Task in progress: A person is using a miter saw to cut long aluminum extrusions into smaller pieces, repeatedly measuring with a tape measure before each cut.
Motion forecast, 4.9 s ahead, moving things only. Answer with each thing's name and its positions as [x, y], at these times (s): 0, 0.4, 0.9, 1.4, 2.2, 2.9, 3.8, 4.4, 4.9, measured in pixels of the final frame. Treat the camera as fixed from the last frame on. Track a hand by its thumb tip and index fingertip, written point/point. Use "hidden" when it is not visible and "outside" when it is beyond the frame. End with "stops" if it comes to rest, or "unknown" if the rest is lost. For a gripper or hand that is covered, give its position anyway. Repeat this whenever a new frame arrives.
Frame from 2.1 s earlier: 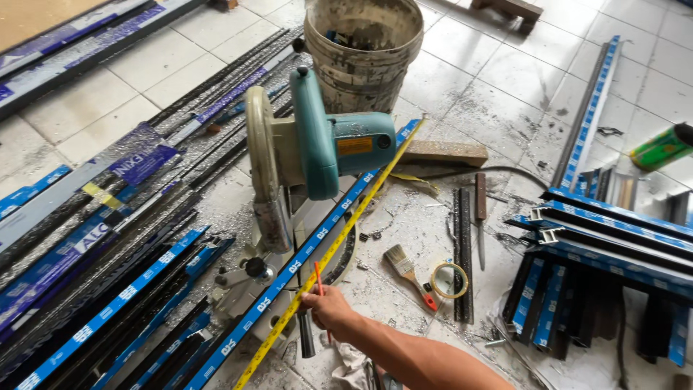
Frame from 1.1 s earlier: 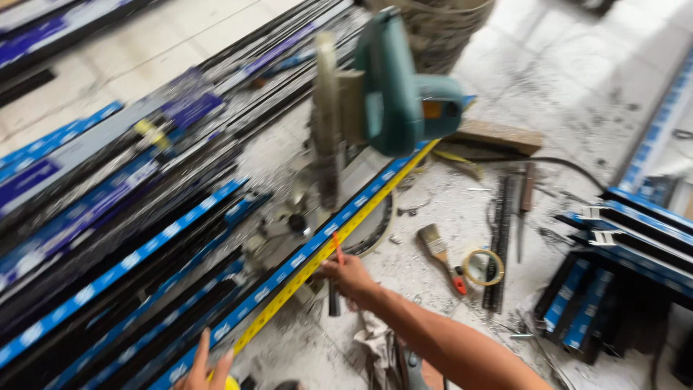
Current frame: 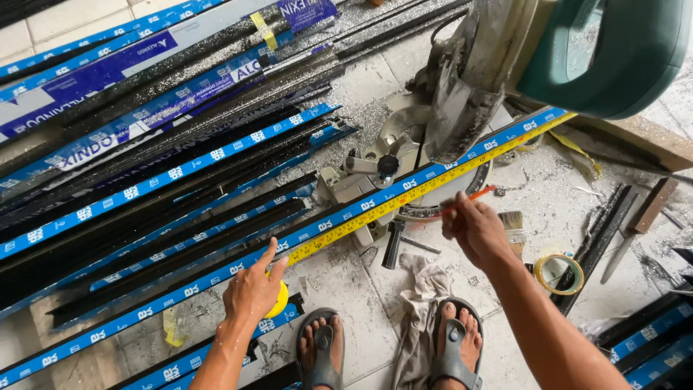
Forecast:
yellow tape measure: [275, 298] [276, 298] [276, 298] [277, 298] [276, 292] [275, 298] [274, 299] [275, 298] [263, 321]
orange pencil: [474, 196] [438, 182] [437, 180] [433, 180] [432, 178] [435, 180] [435, 181] [459, 355] [472, 314]
left hand: [284, 265]/[273, 243] [284, 264]/[274, 243] [284, 264]/[273, 243] [285, 264]/[273, 243] [284, 262]/[275, 244] [283, 262]/[275, 246] [280, 265]/[274, 249] [282, 263]/[275, 244] [289, 287]/[294, 281]
right hand: [462, 200]/[448, 217] [412, 187]/[397, 192] [401, 200]/[398, 203] [399, 202]/[396, 206] [398, 201]/[395, 201] [399, 200]/[396, 206] [396, 205]/[393, 202] [423, 333]/[418, 327] [442, 300]/[440, 292]

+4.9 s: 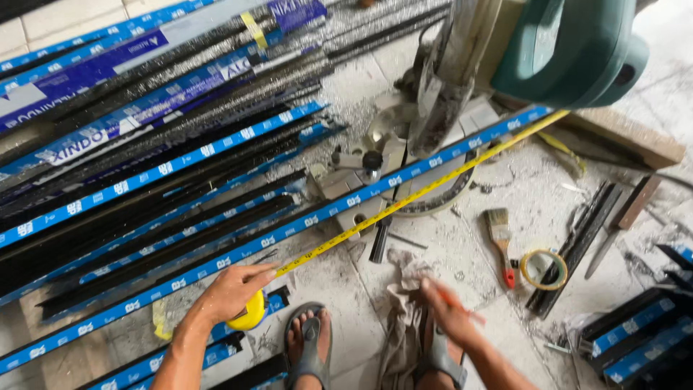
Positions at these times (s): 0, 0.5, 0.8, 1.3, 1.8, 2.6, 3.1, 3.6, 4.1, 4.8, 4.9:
yellow tape measure: [248, 311] [346, 312] [354, 321] [350, 326] [355, 323] stops
orange pencil: [455, 304] [467, 252] [467, 282] [390, 333] [371, 309] stops
long black aluminum extrusion with blue film: [273, 237] [273, 237] [273, 237] [273, 237] [266, 242] [276, 241] [264, 236] [269, 223] [281, 220] [307, 222] [302, 222]
left hand: [274, 277]/[280, 272] [367, 281]/[362, 301] [380, 288]/[371, 304] [357, 292]/[353, 303] [292, 238]/[275, 231] [326, 218]/[311, 220] [351, 213]/[314, 191] [349, 203]/[319, 185] [342, 199]/[317, 184] [344, 219]/[320, 201] [343, 221]/[320, 195]
right hand: [426, 292]/[426, 284] [439, 238]/[433, 231] [424, 264]/[408, 264] [402, 333]/[381, 300] [400, 324]/[392, 299] [398, 321]/[393, 301] [398, 321]/[395, 301] [433, 314]/[428, 297] [493, 191]/[495, 151] [440, 151]/[440, 143] [443, 159]/[438, 138]

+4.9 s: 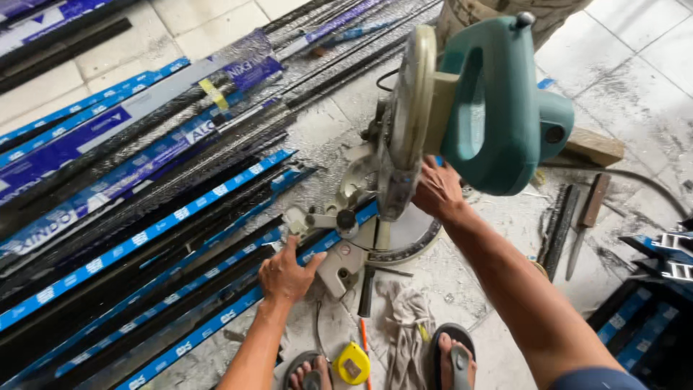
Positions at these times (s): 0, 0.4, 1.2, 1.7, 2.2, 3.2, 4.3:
long black aluminum extrusion with blue film: [285, 271] [272, 281] [285, 247] [224, 307] [216, 305] [285, 255] [341, 218]
teal miter saw: [468, 114] [468, 114] [460, 196] [471, 176] [459, 182] [456, 182] [465, 107]
left hand: [324, 264]/[299, 241] [316, 268]/[300, 251] [326, 262]/[295, 250] [323, 258]/[300, 247] [314, 270]/[292, 257] [334, 260]/[306, 241] [338, 246]/[305, 231]
right hand: [409, 189]/[401, 171] [590, 157]/[674, 108] [431, 291]/[471, 251] [441, 262]/[497, 218] [444, 274]/[479, 246] [455, 294]/[491, 256] [346, 269]/[316, 242]

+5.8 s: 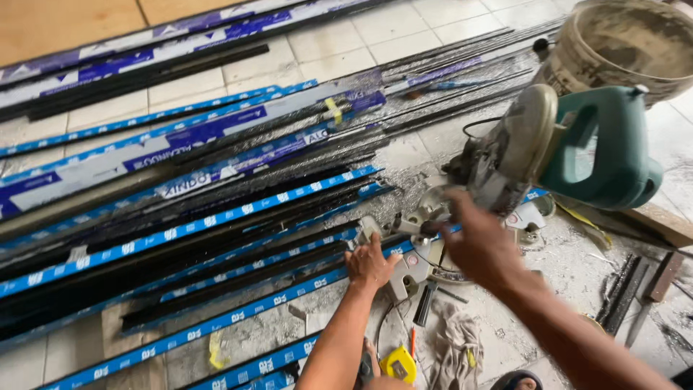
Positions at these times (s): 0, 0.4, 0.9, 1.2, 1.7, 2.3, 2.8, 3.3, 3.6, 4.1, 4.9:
long black aluminum extrusion with blue film: [314, 284] [328, 275] [343, 267] [350, 269] [354, 262] [354, 262] [352, 263] [349, 263] [351, 263] [350, 263] [338, 270]
teal miter saw: [568, 146] [570, 153] [530, 212] [527, 214] [524, 215] [522, 216] [522, 216] [522, 217] [520, 218] [510, 222] [503, 228]
right hand: [434, 235]/[437, 202] [578, 149]/[628, 88] [520, 262]/[564, 207] [510, 276]/[557, 226] [506, 275]/[540, 234] [499, 280]/[535, 240] [497, 280]/[532, 242] [497, 282]/[531, 242] [494, 285]/[527, 247] [482, 293]/[510, 265] [471, 299]/[497, 280]

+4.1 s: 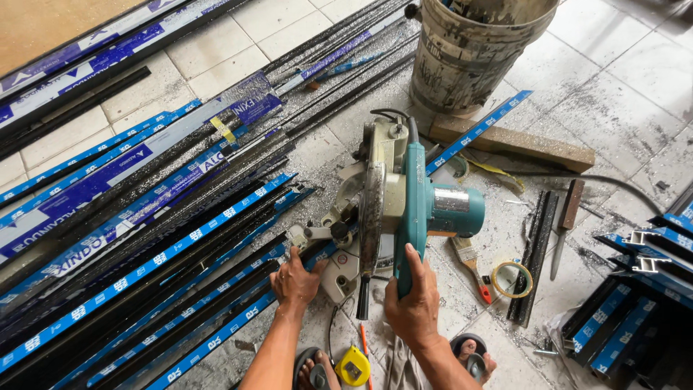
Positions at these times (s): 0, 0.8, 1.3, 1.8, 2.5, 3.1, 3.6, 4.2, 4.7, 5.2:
long black aluminum extrusion with blue film: [281, 286] [271, 297] [247, 318] [247, 318] [208, 344] outside outside [224, 364] [237, 346] [242, 339]
short mitered aluminum extrusion with blue film: hidden hidden [474, 152] [456, 158] [527, 211] hidden hidden [510, 238] stops
teal miter saw: [412, 206] [408, 213] [421, 159] [432, 133] stops
left hand: [327, 265]/[296, 254] [328, 265]/[296, 252] [325, 266]/[299, 254] [322, 271]/[299, 257] [289, 293]/[272, 289] [269, 295]/[259, 310] [282, 316]/[274, 319] [299, 326]/[282, 317] [291, 322]/[278, 339] [299, 318]/[277, 313]
right hand: [398, 286]/[412, 254] [394, 292]/[406, 270] [416, 193]/[439, 94] [421, 206]/[432, 198] [506, 262]/[512, 263] [323, 254]/[327, 227] [358, 271]/[358, 277] [326, 307]/[320, 286] [303, 319]/[311, 298] [320, 300]/[304, 287]

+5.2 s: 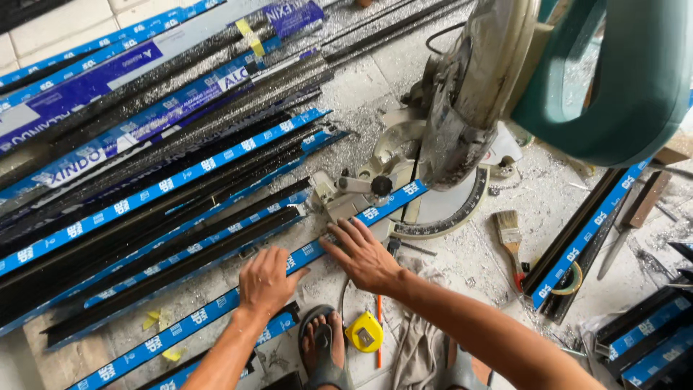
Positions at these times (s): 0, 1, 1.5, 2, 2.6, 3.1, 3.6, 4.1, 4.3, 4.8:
long black aluminum extrusion with blue film: [247, 291] [331, 220] [274, 258] [251, 267] [248, 267] [253, 261] [267, 253] [263, 258] [241, 268] [214, 280]
short mitered aluminum extrusion with blue film: [587, 231] outside hidden hidden hidden hidden hidden hidden hidden hidden
left hand: [310, 277]/[286, 268] [343, 236]/[317, 207] [346, 233]/[323, 216] [351, 228]/[325, 213] [343, 240]/[328, 211] [338, 236]/[325, 213] stops
right hand: [338, 264]/[322, 247] outside unknown

